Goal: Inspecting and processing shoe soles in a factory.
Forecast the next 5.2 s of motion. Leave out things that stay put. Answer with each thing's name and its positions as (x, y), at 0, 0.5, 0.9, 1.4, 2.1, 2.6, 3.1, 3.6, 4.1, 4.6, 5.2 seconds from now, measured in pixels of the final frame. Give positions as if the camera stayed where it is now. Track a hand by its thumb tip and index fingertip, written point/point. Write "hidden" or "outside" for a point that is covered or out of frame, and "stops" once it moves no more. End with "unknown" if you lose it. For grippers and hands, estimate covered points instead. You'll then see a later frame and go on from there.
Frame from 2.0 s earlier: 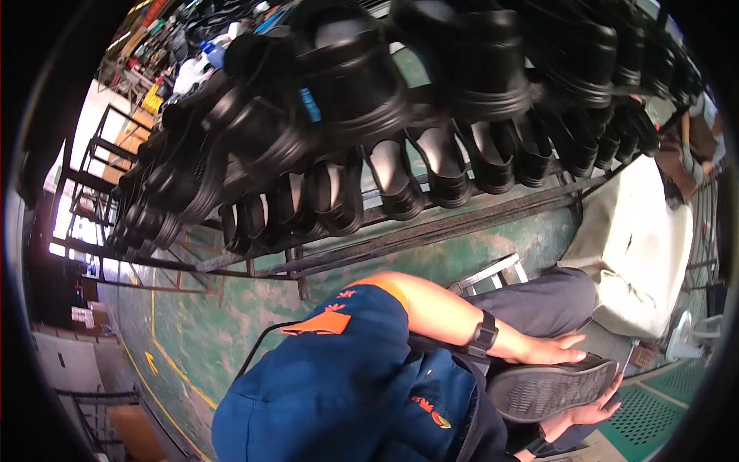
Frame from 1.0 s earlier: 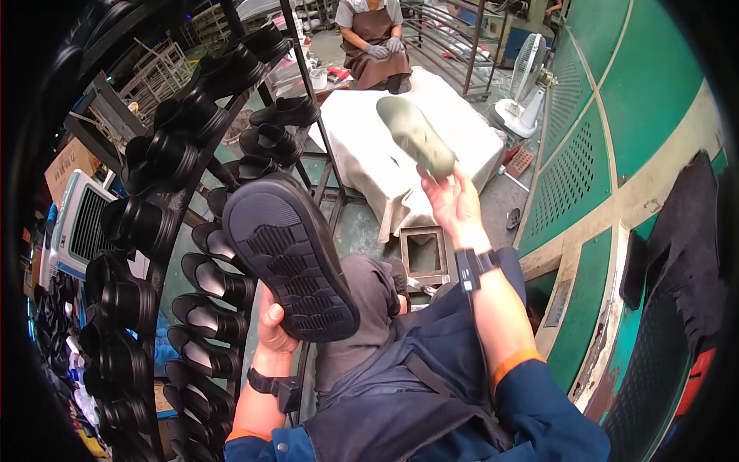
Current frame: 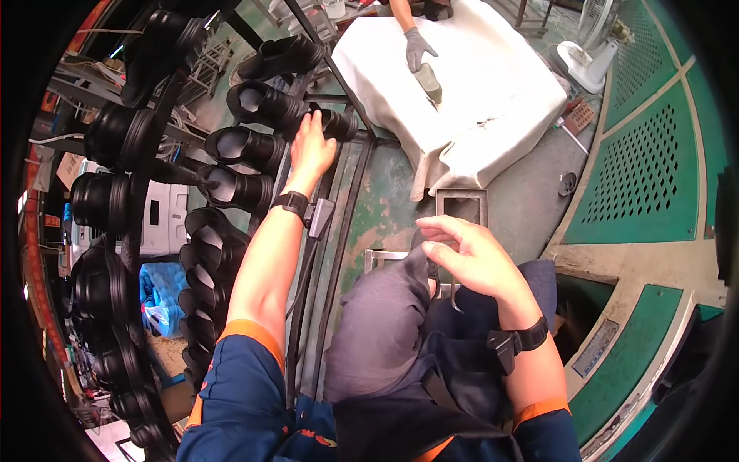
black slip-on shoe: hidden hidden hidden hidden hidden hidden hidden (679, 378) (642, 427) hidden (449, 351)
left hand: (334, 136)/(318, 110) (406, 292)/(411, 271) (403, 273)/(399, 259) (358, 238)/(362, 233) (388, 250)/(389, 238) (390, 242)/(392, 232) (406, 257)/(403, 243) (392, 263)/(395, 243) (343, 240)/(350, 227) (462, 431)/(523, 375) (428, 336)/(458, 356)
right hand: (428, 247)/(425, 223) (431, 236)/(426, 214) (392, 247)/(388, 221) unknown

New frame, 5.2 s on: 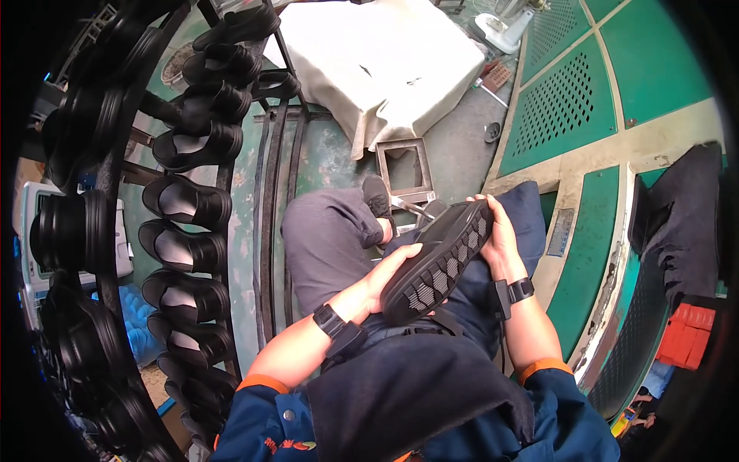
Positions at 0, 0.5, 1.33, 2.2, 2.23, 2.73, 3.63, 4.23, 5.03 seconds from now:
black slip-on shoe: (436, 261) (426, 257) (410, 276) (431, 256) (433, 255) (418, 274) (393, 234) (332, 159) (260, 144)
olive green shoe last: hidden hidden hidden hidden hidden hidden (448, 211) (396, 37) (396, 37)
left hand: (417, 244)/(447, 261) (403, 245)/(437, 261) (437, 189)/(446, 198) (419, 209)/(437, 218) (417, 217)/(437, 227) (397, 272)/(417, 258) (327, 311)/(359, 221) (324, 235)/(269, 147) (266, 160)/(255, 147)
right hand: (491, 198)/(478, 199) (469, 197)/(457, 199) (444, 202)/(426, 204) (474, 167)/(447, 176) (474, 165)/(445, 176) (474, 180)/(441, 175) (482, 221)/(437, 214) (408, 115)/(356, 138) (396, 154)/(384, 146)

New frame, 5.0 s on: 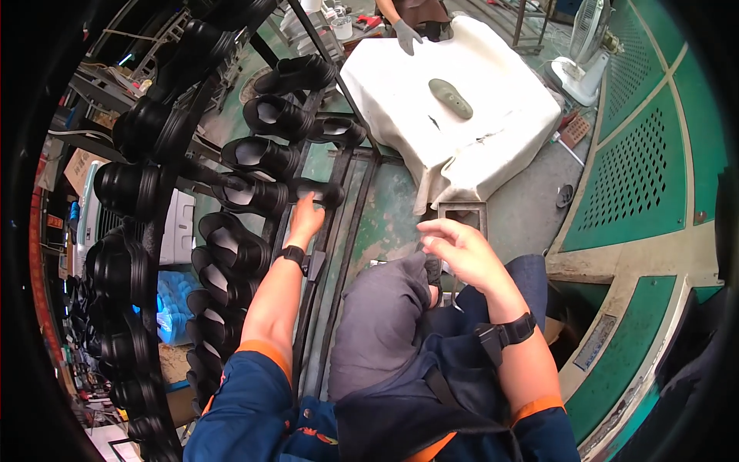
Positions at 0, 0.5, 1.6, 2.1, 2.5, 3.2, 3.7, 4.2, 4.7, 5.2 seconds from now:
left hand: (322, 208)/(313, 192) (400, 270)/(403, 249) (370, 261)/(372, 248) (375, 255)/(373, 241) (381, 256)/(379, 245) (391, 267)/(389, 256) (394, 269)/(391, 256) (392, 266)/(391, 254) (399, 267)/(397, 254) (376, 273)/(374, 259)

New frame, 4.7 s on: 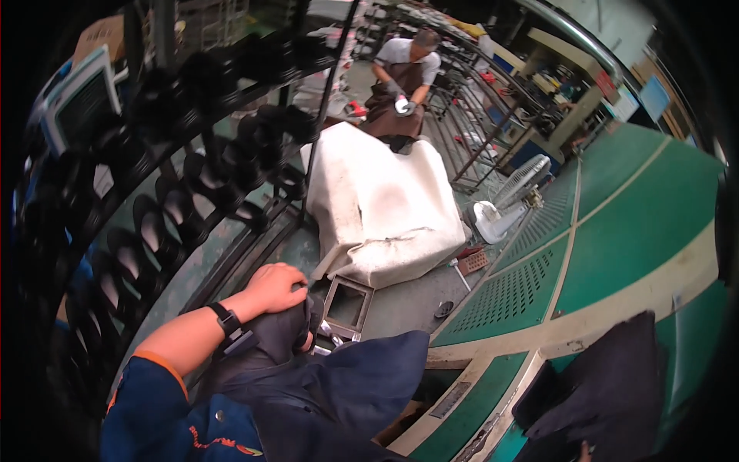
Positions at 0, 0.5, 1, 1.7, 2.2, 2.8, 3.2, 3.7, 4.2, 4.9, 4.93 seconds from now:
black slip-on shoe: outside outside outside (341, 371) (312, 369) (312, 367) (311, 367) (312, 370) (306, 358) (304, 364) (303, 364)
left hand: (303, 292)/(302, 284) (284, 288)/(285, 280) (355, 335)/(371, 333) (321, 338)/(339, 359) (326, 320)/(330, 313) (327, 330)/(337, 334) (326, 329)/(333, 328) (327, 326)/(334, 332) (327, 313)/(341, 324) (337, 311)/(344, 331) (337, 312)/(342, 332)
right hand: (586, 441)/(583, 446) outside outside (405, 339)/(391, 337) (367, 333)/(357, 330) (369, 340)/(353, 338) (367, 341)/(349, 338) (368, 345)/(349, 339) (350, 319)/(332, 319) (343, 324)/(323, 325) (343, 324)/(323, 326)

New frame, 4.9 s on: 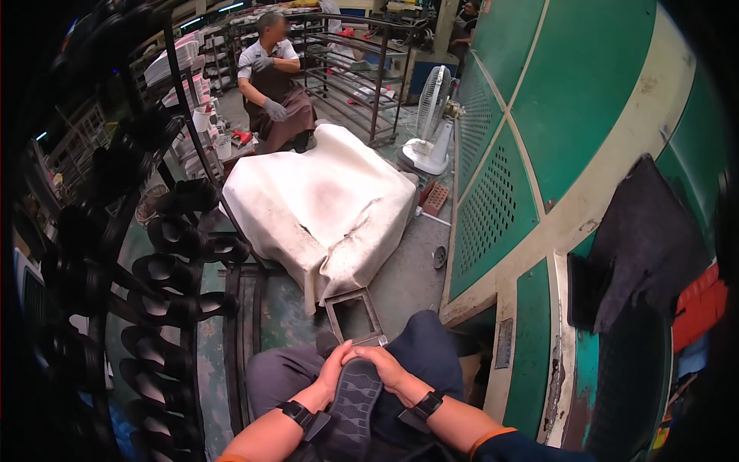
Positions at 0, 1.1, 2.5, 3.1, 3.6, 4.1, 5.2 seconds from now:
left hand: (346, 341)/(364, 353) (339, 359)/(363, 358) (307, 407)/(366, 415) (306, 412)/(365, 417) unknown
right hand: (359, 350)/(343, 363) (355, 363)/(341, 371) (342, 325)/(329, 345) (333, 330)/(323, 350) (333, 331)/(323, 348) (331, 332)/(321, 350) (360, 341)/(337, 341)

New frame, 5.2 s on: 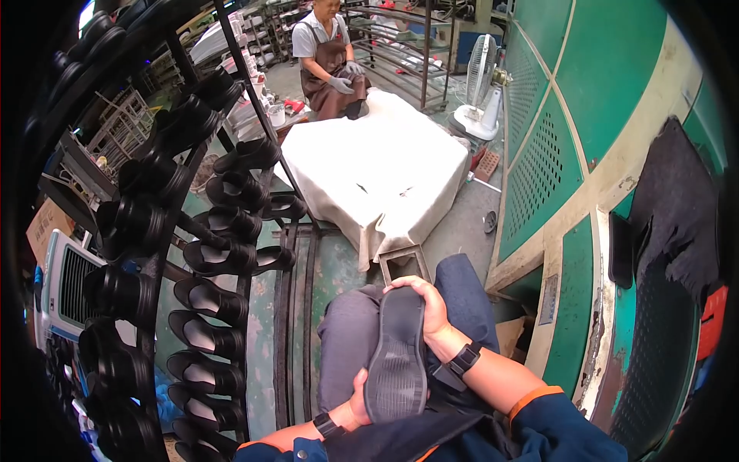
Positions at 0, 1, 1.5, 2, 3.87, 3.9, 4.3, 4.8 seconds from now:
black slip-on shoe: (397, 353) (391, 280) (257, 323) (299, 326) hidden hidden hidden hidden
olive green shoe last: hidden (449, 303) (356, 142) (356, 142) hidden hidden hidden hidden
left hand: (358, 366)/(416, 367) (327, 356)/(401, 314) (272, 375)/(246, 318) (307, 328)/(307, 322) (347, 310)/(345, 296) (345, 309)/(344, 295) (351, 294)/(347, 283) (350, 300)/(348, 291)
right hand: (416, 283)/(394, 283) (470, 291)/(422, 294) (338, 243)/(317, 264) (316, 340)/(307, 326) (691, 219)/(681, 208) (695, 234)/(687, 227) (676, 221)/(673, 219) (663, 220)/(668, 220)

